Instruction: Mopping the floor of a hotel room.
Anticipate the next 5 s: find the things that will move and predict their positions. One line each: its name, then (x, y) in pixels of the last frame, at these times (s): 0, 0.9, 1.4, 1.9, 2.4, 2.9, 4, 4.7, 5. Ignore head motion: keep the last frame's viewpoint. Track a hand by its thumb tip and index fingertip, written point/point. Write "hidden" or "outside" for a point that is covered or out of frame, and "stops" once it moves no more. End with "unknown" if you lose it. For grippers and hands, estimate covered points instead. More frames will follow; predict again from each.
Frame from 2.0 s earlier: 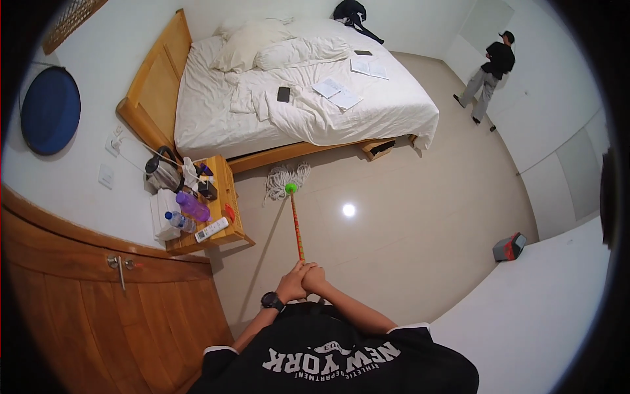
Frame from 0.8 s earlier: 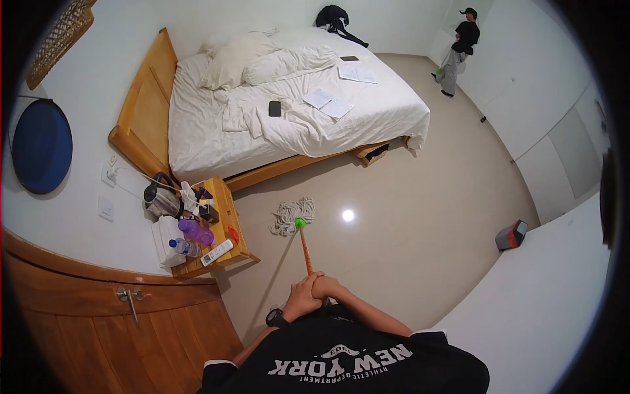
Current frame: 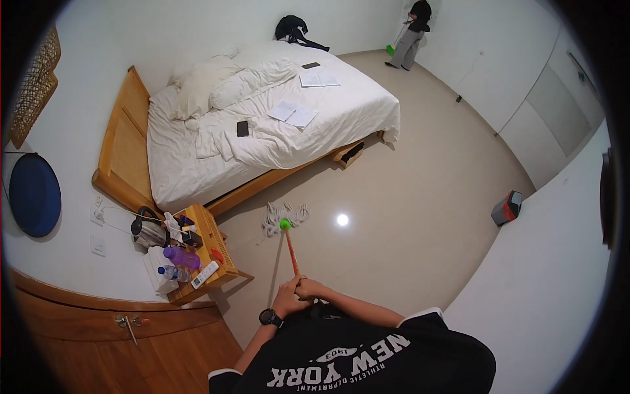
string mop with orange handle and green hub: (285, 226) (307, 238) (309, 245) (324, 262) (318, 264) (292, 243) (226, 250) (224, 247) (244, 253)
left hand: (313, 300)/(308, 280) (372, 316)/(362, 299) (366, 318)/(355, 301) (381, 324)/(371, 306) (374, 324)/(368, 307) (352, 307)/(343, 297) (289, 292)/(278, 283) (286, 290)/(273, 274) (298, 303)/(290, 281)
right hand: (297, 292)/(295, 291) (351, 311)/(344, 311) (350, 318)/(343, 316) (363, 321)/(359, 315) (364, 318)/(358, 315) (338, 305)/(332, 304) (280, 295)/(276, 292) (273, 292)/(270, 286) (280, 296)/(278, 292)

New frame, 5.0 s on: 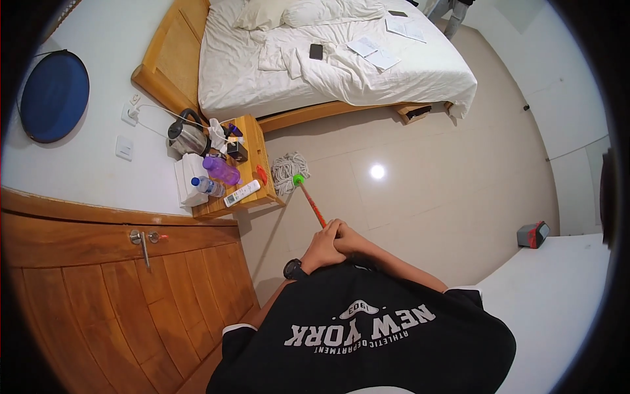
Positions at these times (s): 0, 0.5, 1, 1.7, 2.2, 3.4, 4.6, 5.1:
string mop with orange handle and green hub: (299, 180) (308, 161) (315, 145) (333, 147) (361, 142) (375, 144) (360, 137) (342, 149)
left hand: (344, 251)/(342, 225) (342, 251)/(336, 230) (353, 238)/(353, 220) (366, 244)/(369, 224) (391, 229)/(391, 211) (420, 227)/(417, 212) (422, 211)/(417, 193) (420, 197)/(407, 179)
right hand: (325, 238)/(323, 232) (325, 241)/(320, 235) (340, 227)/(337, 223) (353, 232)/(349, 227) (374, 220)/(368, 220) (394, 220)/(388, 217) (400, 208)/(394, 207) (411, 207)/(405, 203)

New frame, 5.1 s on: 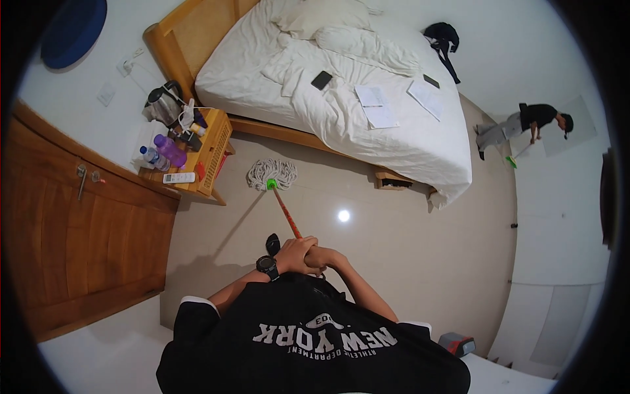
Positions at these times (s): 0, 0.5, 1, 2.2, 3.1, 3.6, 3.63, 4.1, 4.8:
string mop with orange handle and green hub: (272, 185) (242, 179) (230, 171) (230, 170) (233, 165) (232, 176) (233, 173) (234, 180) (235, 226)
left hand: (317, 269)/(314, 246) (313, 259)/(305, 237) (298, 245)/(305, 229) (284, 250)/(289, 235) (285, 252)/(290, 237) (289, 261)/(289, 243) (287, 260)/(288, 242) (288, 283)/(286, 261) (268, 318)/(268, 301)
right hand: (312, 272)/(310, 265) (308, 259)/(309, 258) (294, 246)/(292, 240) (285, 248)/(280, 240) (281, 249)/(276, 235) (278, 257)/(276, 239) (276, 255)/(274, 238) (274, 270)/(277, 254) (254, 308)/(253, 301)

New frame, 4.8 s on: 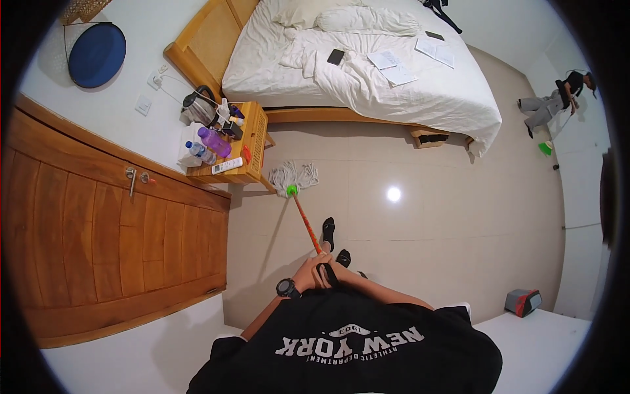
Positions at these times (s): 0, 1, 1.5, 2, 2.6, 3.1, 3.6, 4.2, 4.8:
string mop with orange handle and green hub: (292, 191) (312, 160) (272, 202) (277, 209) (278, 189) (291, 197) (314, 202) (325, 180) (304, 171)
left hand: (336, 277)/(334, 259) (315, 265)/(314, 249) (297, 280)/(293, 263) (287, 289)/(290, 271) (287, 292)/(289, 275) (286, 292)/(290, 272) (280, 286)/(285, 260) (291, 278)/(300, 258) (256, 251)/(262, 239)
right hand: (321, 276)/(319, 269) (300, 242)/(302, 232) (279, 265)/(281, 261) (273, 270)/(276, 266) (282, 278)/(287, 272) (281, 283)/(285, 277) (272, 271)/(277, 267) (284, 266)/(286, 262) (252, 240)/(256, 238)

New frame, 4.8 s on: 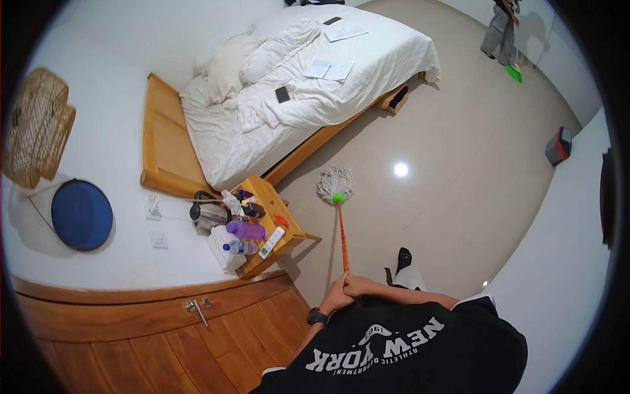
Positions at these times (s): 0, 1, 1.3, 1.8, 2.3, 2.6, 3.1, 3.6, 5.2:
string mop with orange handle and green hub: (339, 200) (333, 197) (345, 202) (358, 176) (370, 173) (368, 174) (370, 167) (392, 202) (370, 241)
left hand: (356, 291)/(353, 278) (342, 293)/(344, 278) (345, 286)/(351, 267) (361, 266)/(362, 251) (368, 243)/(365, 229) (376, 253)/(371, 239) (382, 249)/(380, 236) (395, 280)/(387, 265) (420, 305)/(410, 288)
right hand: (344, 287)/(344, 285) (333, 282)/(334, 279) (336, 277)/(338, 274) (350, 262)/(351, 258) (354, 240)/(351, 240) (361, 252)/(356, 253) (374, 252)/(373, 252) (379, 278)/(377, 274) (408, 298)/(408, 292)

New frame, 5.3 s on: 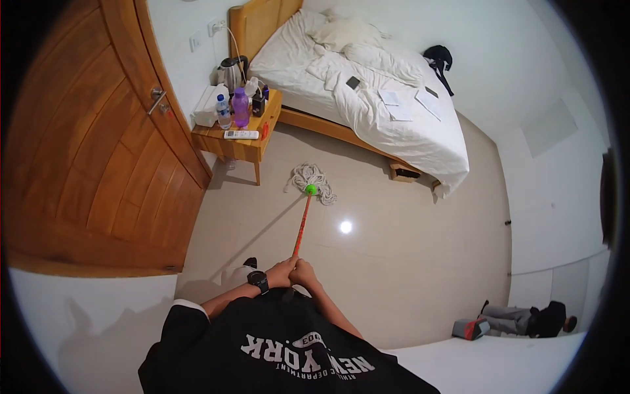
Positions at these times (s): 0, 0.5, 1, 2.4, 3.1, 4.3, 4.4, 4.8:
string mop with orange handle and green hub: (311, 191) (302, 215) (303, 220) (275, 174) (266, 160) (268, 152) (268, 143) (292, 158)
left hand: (294, 279)/(299, 258) (327, 287)/(324, 263) (334, 295)/(330, 277) (333, 251)/(327, 241) (316, 241)/(314, 226) (306, 227)/(306, 210) (303, 224)/(304, 208) (310, 232)/(313, 211)
right hand: (290, 268)/(293, 265) (314, 275)/(316, 270) (317, 284)/(309, 282) (319, 253)/(316, 250) (301, 237)/(305, 234) (293, 224)/(296, 227) (291, 224)/(293, 227) (289, 224)/(290, 225)

